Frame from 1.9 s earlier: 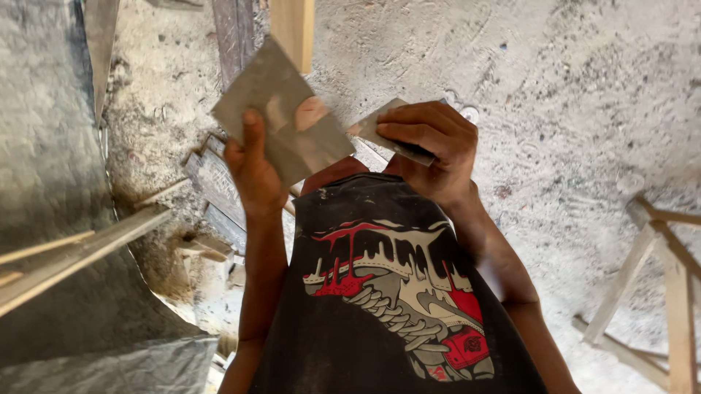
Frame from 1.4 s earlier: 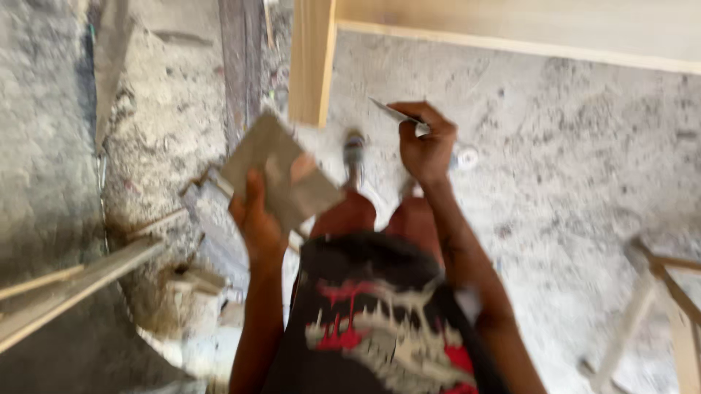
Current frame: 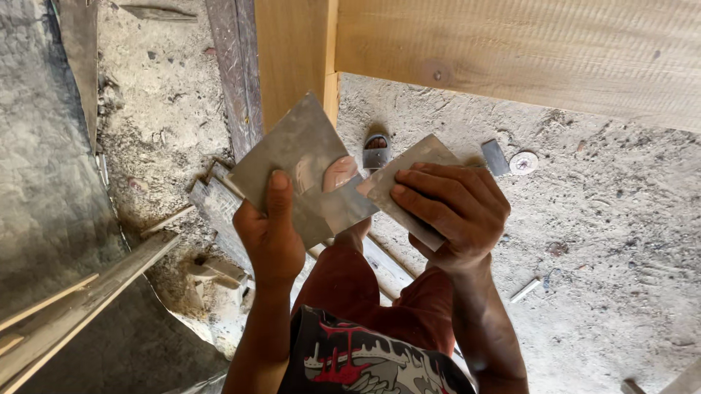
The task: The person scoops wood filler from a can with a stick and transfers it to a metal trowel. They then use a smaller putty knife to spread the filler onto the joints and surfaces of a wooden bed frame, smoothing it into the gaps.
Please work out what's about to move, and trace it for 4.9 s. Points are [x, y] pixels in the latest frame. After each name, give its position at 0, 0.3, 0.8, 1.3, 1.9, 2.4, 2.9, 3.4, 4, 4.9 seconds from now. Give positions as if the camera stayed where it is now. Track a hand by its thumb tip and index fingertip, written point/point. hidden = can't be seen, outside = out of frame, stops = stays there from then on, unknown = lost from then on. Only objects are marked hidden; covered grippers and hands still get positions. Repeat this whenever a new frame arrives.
large metal filler trowel: [302, 173] [303, 177] [260, 165] [272, 208] [251, 195] [169, 204] [176, 194] [182, 194] [377, 366] outside
small metal putty knife: [419, 189] [400, 198] [404, 215] [372, 228] [355, 240] [374, 103] [341, 114] [388, 133] [559, 378] outside
left hand: [275, 180]/[295, 174] [284, 183]/[306, 185] [224, 188]/[248, 174] [223, 218]/[250, 191] [222, 215]/[244, 220] [120, 224]/[141, 190] [130, 206]/[152, 180] [131, 218]/[153, 187] [347, 360]/[340, 357] unknown
right hand: [394, 195]/[399, 186] [367, 213]/[371, 200] [390, 230]/[382, 226] [356, 242]/[363, 234] [349, 236]/[338, 231] [380, 116]/[367, 92] [344, 124]/[339, 94] [382, 141]/[376, 117] outside/[564, 382] outside

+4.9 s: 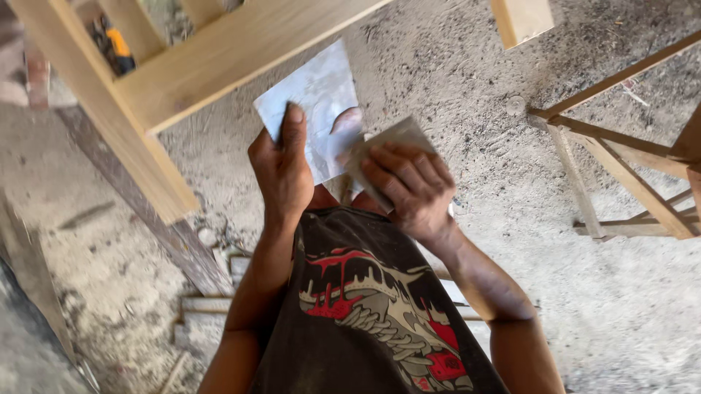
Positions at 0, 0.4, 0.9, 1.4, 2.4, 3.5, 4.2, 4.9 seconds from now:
large metal filler trowel: [314, 113] outside outside outside outside outside outside outside
small metal putty knife: [392, 160] [418, 69] [442, 22] [442, 14] [453, 17] [581, 43] outside outside
left hand: [290, 109]/[302, 109] outside outside outside outside outside outside outside
right hand: [361, 178]/[365, 163] [421, 84]/[421, 78] [452, 17]/[443, 12] [452, 10]/[445, 9] [462, 19]/[462, 13] [584, 55]/[581, 51] [700, 61]/[695, 62] outside

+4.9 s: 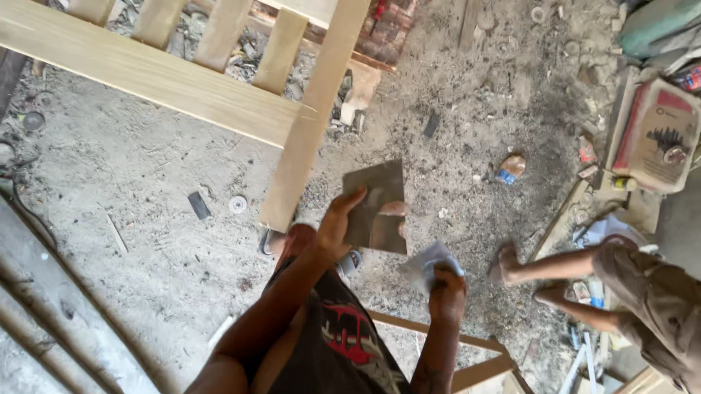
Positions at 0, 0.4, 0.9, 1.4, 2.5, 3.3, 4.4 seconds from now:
large metal filler trowel: [375, 206] [410, 148] [469, 24] outside outside outside outside
small metal putty knife: [432, 267] [458, 226] [533, 105] outside outside outside outside
left hand: [361, 184]/[376, 182] [393, 131]/[405, 136] [458, 2]/[457, 33] outside outside outside outside
right hand: [440, 268]/[441, 261] [467, 230]/[469, 221] [540, 106]/[544, 93] outside outside outside outside

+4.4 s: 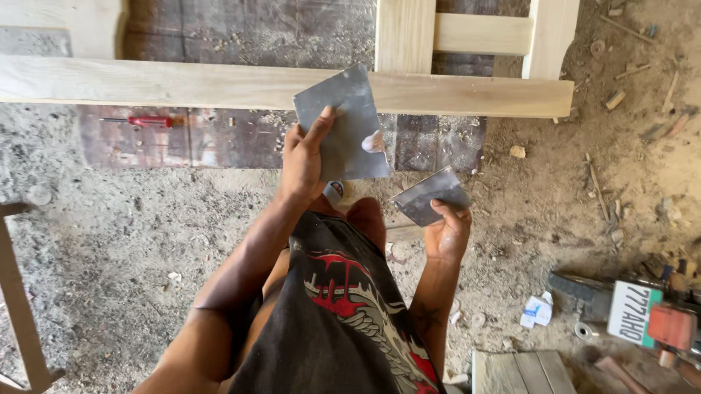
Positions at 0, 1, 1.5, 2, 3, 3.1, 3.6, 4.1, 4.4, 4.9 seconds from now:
large metal filler trowel: [342, 125] [683, 124] outside outside outside outside outside outside outside outside
small metal putty knife: [432, 198] [677, 192] outside outside outside outside outside outside outside outside
left hand: [326, 111]/[334, 120] [692, 103]/[671, 111] outside outside outside outside outside outside outside outside
right hand: [436, 205]/[445, 192] [691, 197]/[697, 191] outside outside outside outside outside outside outside outside

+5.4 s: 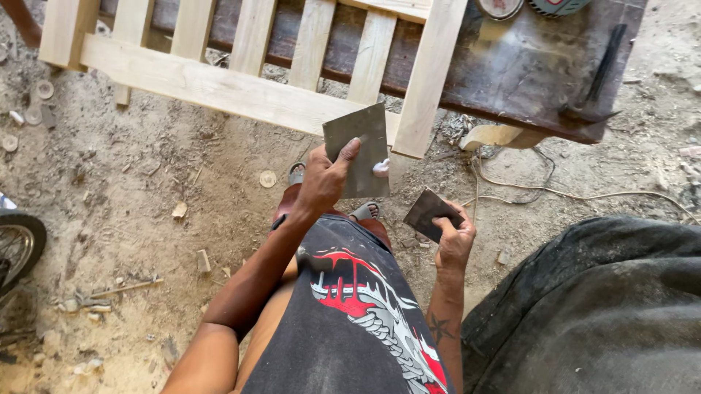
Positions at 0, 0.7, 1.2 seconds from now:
large metal filler trowel: [357, 152] [481, 158] [650, 143]
small metal putty knife: [433, 216] [495, 257] [641, 234]
left hand: [357, 142]/[362, 156] [488, 147]/[485, 157] [664, 133]/[642, 145]
right hand: [437, 219]/[443, 203] [497, 261]/[507, 249] [644, 238]/[653, 229]

